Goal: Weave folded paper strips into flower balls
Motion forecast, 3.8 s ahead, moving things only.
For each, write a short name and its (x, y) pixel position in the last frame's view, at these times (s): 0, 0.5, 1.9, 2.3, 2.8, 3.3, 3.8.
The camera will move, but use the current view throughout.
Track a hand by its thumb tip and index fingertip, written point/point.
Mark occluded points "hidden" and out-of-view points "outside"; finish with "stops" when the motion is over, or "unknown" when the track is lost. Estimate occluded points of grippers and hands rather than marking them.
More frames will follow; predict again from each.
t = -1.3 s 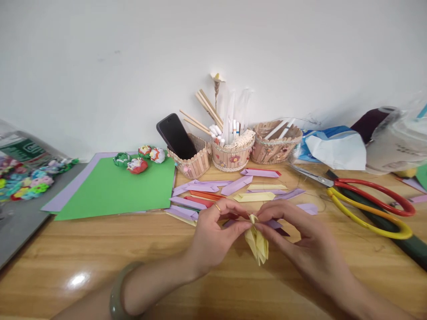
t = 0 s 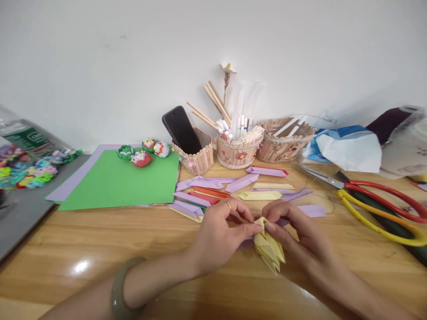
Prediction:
yellow and purple folded paper flower: (267, 244) (264, 244) (262, 246) (259, 240) (261, 236) (258, 214) (258, 214)
left hand: (263, 225)/(251, 224) (261, 223)/(255, 218) (260, 222)/(255, 224) (258, 221)/(253, 219) (251, 218)/(255, 210) (254, 221)/(261, 225) (249, 216)/(250, 218)
right hand: (268, 222)/(269, 228) (268, 221)/(269, 228) (268, 228)/(268, 228) (266, 224)/(261, 227) (283, 234)/(265, 223) (271, 219)/(270, 228) (268, 213)/(278, 233)

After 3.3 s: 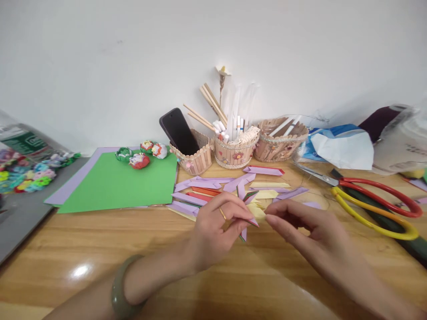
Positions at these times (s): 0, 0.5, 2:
left hand: (250, 218)/(257, 222) (246, 214)/(247, 216) (242, 201)/(238, 204)
right hand: (266, 216)/(266, 225) (264, 211)/(274, 230) (266, 217)/(273, 232)

